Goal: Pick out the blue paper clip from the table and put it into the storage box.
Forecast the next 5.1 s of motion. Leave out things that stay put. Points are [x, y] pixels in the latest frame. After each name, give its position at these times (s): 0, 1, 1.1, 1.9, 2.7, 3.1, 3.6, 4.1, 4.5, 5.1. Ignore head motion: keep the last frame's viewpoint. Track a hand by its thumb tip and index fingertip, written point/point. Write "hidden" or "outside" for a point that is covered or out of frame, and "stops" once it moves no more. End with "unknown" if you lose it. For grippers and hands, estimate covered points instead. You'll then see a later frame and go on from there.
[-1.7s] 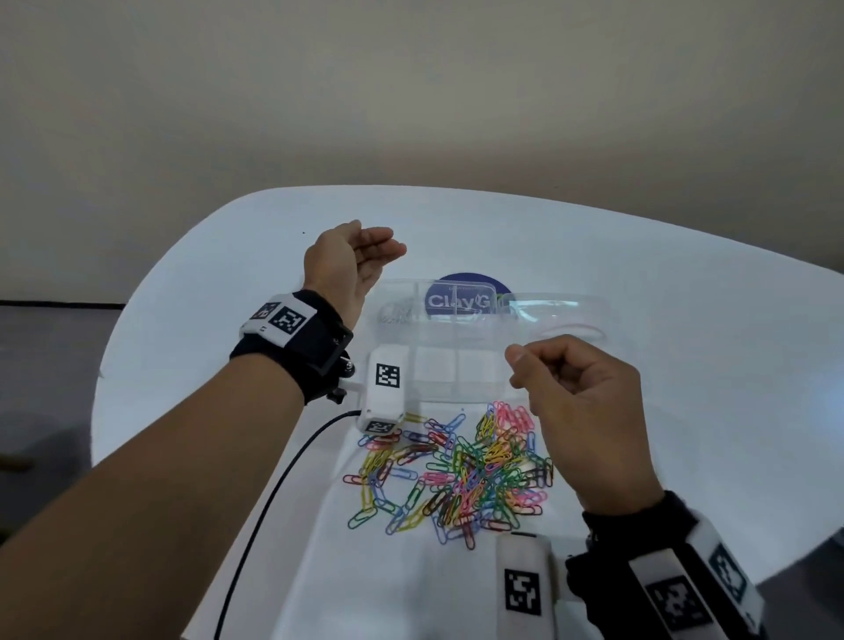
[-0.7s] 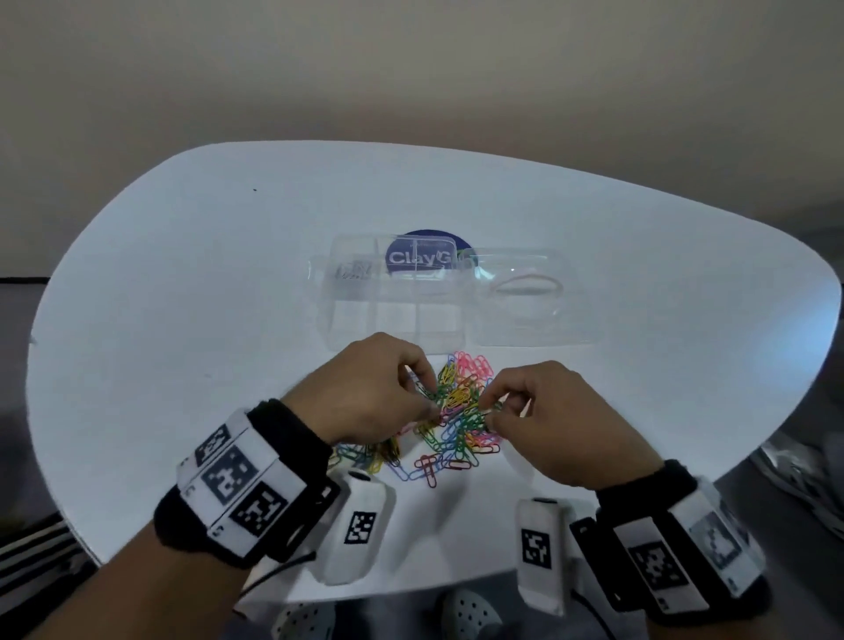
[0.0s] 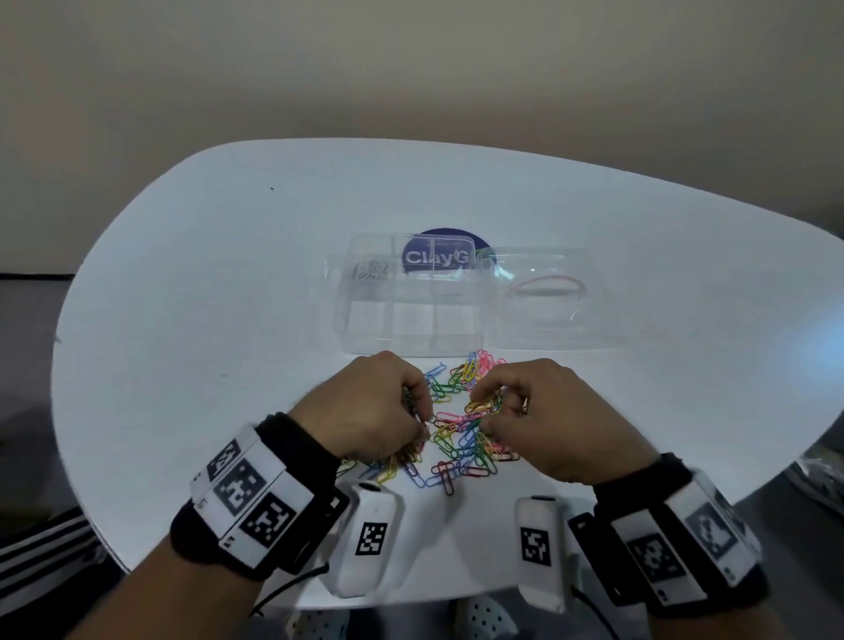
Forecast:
bunch of blue paper clips: hidden hidden hidden [407, 353] [405, 327] [409, 347] [382, 371] [343, 364] hidden hidden
left hand: [428, 431]/[429, 421] [426, 376]/[430, 359] [417, 378]/[423, 362] [409, 368]/[406, 377] [400, 328]/[415, 332] [417, 357]/[443, 343] [389, 339]/[423, 336] [350, 319]/[345, 335] [352, 341]/[367, 356] [377, 400]/[373, 402]
right hand: [486, 418]/[470, 405] [442, 375]/[438, 375] [448, 380]/[441, 379] [414, 355]/[407, 353] [417, 332]/[412, 341] [406, 358]/[393, 352] [398, 365]/[364, 363] [429, 329]/[402, 300] [398, 359]/[401, 368] [404, 392]/[396, 398]

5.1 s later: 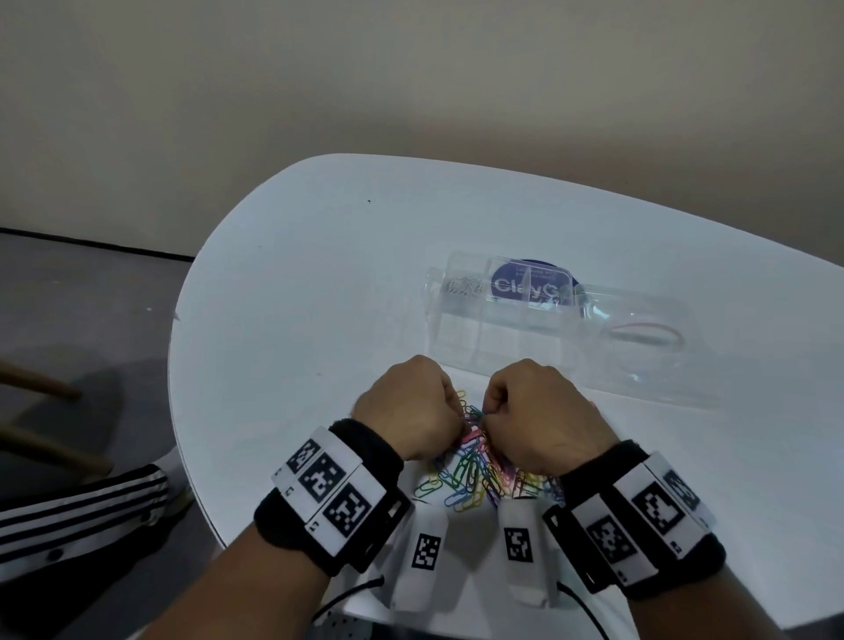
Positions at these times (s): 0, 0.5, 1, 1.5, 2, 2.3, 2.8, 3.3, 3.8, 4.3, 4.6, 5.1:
bunch of blue paper clips: hidden hidden [465, 395] [454, 391] [449, 394] [445, 396] [439, 400] [439, 406] hidden hidden hidden [456, 407]
left hand: [466, 421]/[464, 423] [477, 398]/[466, 410] [480, 370]/[493, 397] [483, 341]/[477, 373] [439, 471]/[448, 456] [439, 464]/[430, 467] [461, 390]/[443, 398] [468, 374]/[460, 398] [494, 412]/[482, 441] [483, 463]/[497, 455] [478, 463]/[478, 461] [488, 382]/[486, 390]
right hand: [494, 419]/[485, 422] [501, 409]/[513, 414] [483, 371]/[477, 367] [512, 409]/[513, 421] [526, 456]/[535, 470] [502, 450]/[526, 453] [514, 423]/[525, 440] [502, 430]/[510, 442] [502, 459]/[513, 466] [515, 448]/[513, 456] [521, 441]/[523, 446] [502, 397]/[507, 397]

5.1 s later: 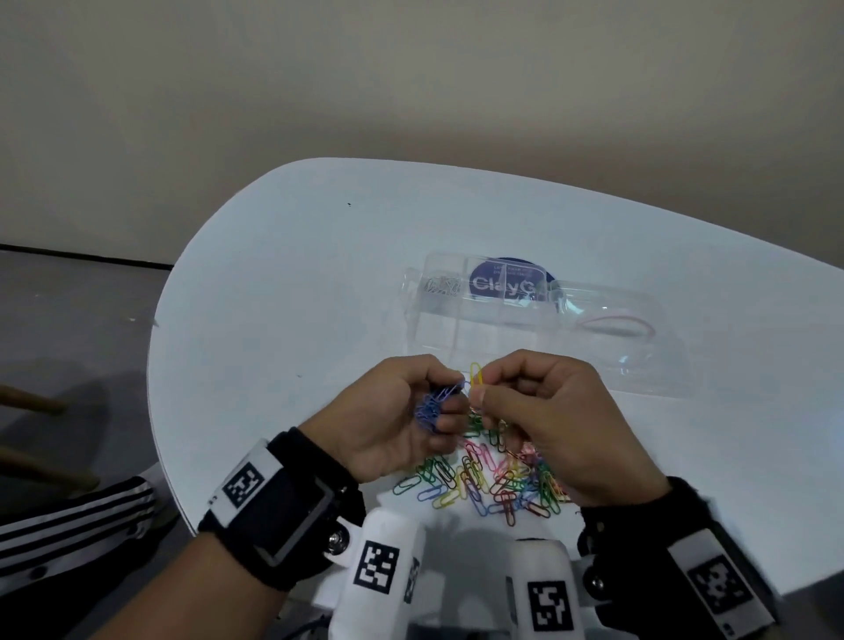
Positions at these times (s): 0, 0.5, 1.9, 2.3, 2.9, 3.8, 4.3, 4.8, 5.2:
bunch of blue paper clips: [430, 406] [428, 413] hidden [461, 425] [453, 450] hidden hidden hidden hidden
left hand: [461, 381]/[458, 389] [464, 379]/[441, 408] [477, 502]/[472, 501] [477, 410]/[450, 405] [480, 402]/[502, 435] [416, 440]/[399, 430] [423, 430]/[413, 439] [423, 411]/[420, 418] [408, 445]/[398, 429]
right hand: [474, 395]/[478, 395] [501, 453]/[505, 459] [542, 422]/[549, 427] [522, 491]/[509, 491] [483, 409]/[486, 400] [454, 470]/[449, 467] [478, 434]/[471, 443] [463, 406]/[451, 399] [431, 388]/[415, 378]

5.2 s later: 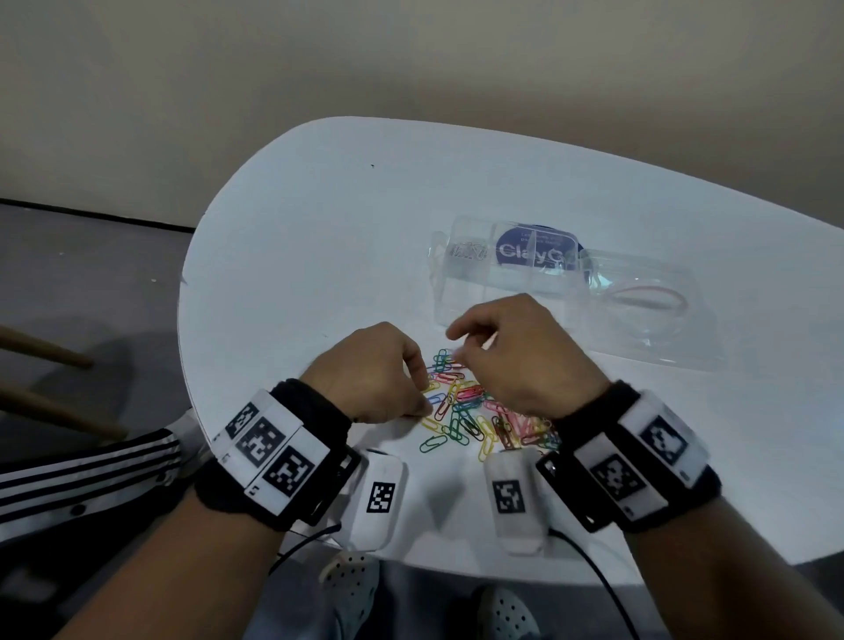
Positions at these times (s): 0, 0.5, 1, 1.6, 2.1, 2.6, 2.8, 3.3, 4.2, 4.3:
bunch of blue paper clips: hidden hidden hidden hidden hidden [459, 351] [449, 343] [460, 248] [470, 297] [470, 297]
left hand: [434, 404]/[425, 389] [391, 366]/[393, 370] [401, 360]/[395, 377] [417, 359]/[417, 350] [426, 348]/[413, 368] [474, 311]/[496, 325] [470, 307]/[450, 315] [464, 185]/[457, 206] [450, 340]/[454, 349] [450, 336]/[455, 334]
right hand: [459, 349]/[444, 339] [440, 396]/[425, 401] [437, 404]/[441, 391] [466, 382]/[465, 379] [474, 348]/[464, 329] [463, 321]/[462, 309] [507, 289]/[503, 288] [500, 318]/[510, 312] [517, 361]/[517, 374] [505, 367]/[503, 377]

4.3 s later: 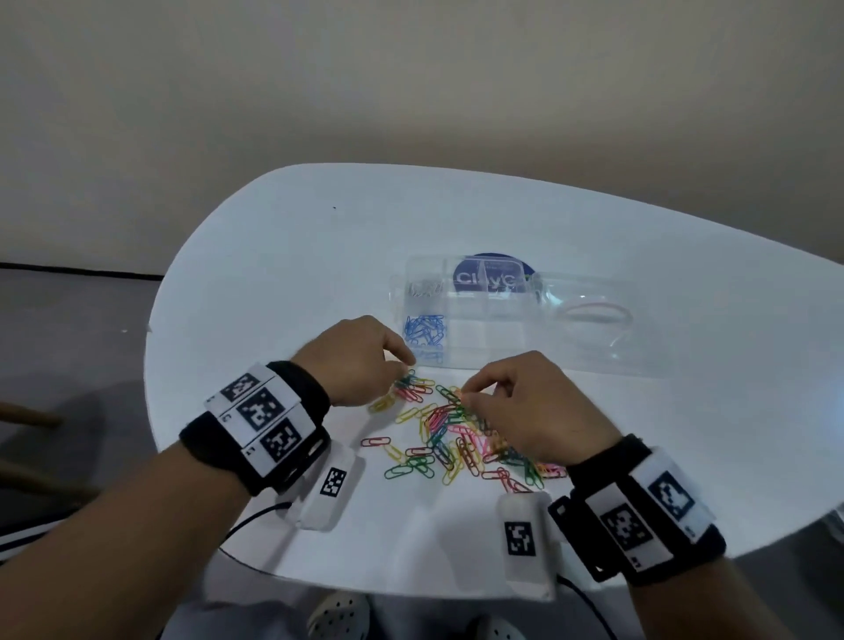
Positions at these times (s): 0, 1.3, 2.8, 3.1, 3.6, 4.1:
left hand: [410, 365]/[416, 362] [402, 396]/[386, 402] [454, 439]/[418, 442] [434, 440]/[424, 450] [413, 405]/[405, 426] [420, 393]/[394, 412]
right hand: [462, 390]/[461, 399] [417, 397]/[417, 398] [463, 396]/[466, 414] [455, 420]/[456, 430] [440, 421]/[431, 416] [445, 377]/[455, 396]

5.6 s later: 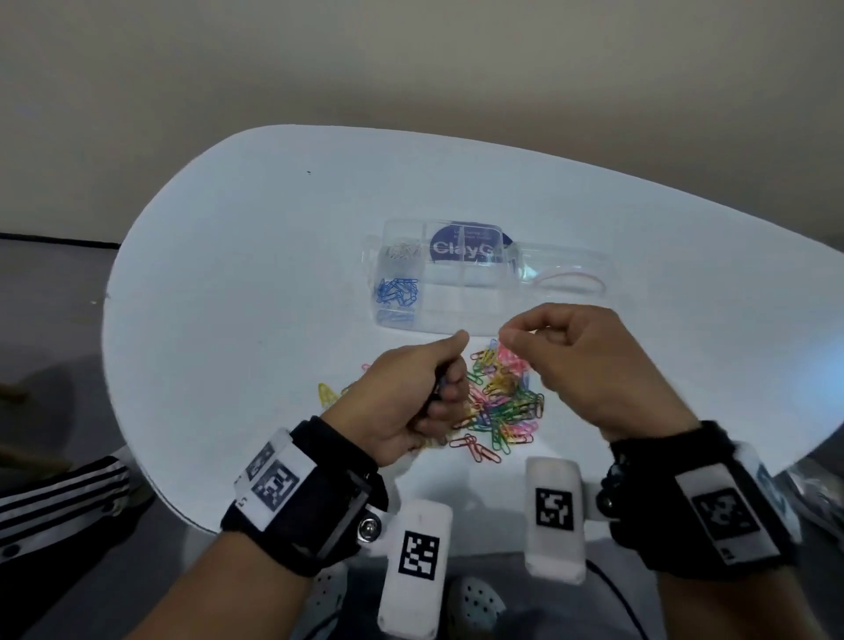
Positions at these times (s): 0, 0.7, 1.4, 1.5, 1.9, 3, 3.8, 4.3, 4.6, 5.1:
small bunch of blue paper clips: [438, 380] hidden hidden hidden hidden hidden hidden [405, 322] [399, 357] hidden
blue paper clip: hidden hidden hidden hidden hidden hidden hidden [473, 391] [443, 340] hidden
left hand: [464, 331]/[448, 374] [485, 419]/[490, 395] [443, 386]/[445, 397] [439, 384]/[443, 400] [435, 369]/[434, 384] [470, 333]/[458, 382] [463, 400]/[462, 415] [409, 318]/[410, 326] [427, 300]/[421, 329] [380, 282]/[347, 322]
right hand: [498, 334]/[500, 346] [531, 409]/[528, 390] [457, 395]/[446, 385] [463, 400]/[452, 386] [457, 397]/[446, 396] [486, 387]/[489, 397] [492, 397]/[488, 394] [485, 399]/[485, 402] [446, 362]/[461, 362] [422, 352]/[410, 352]

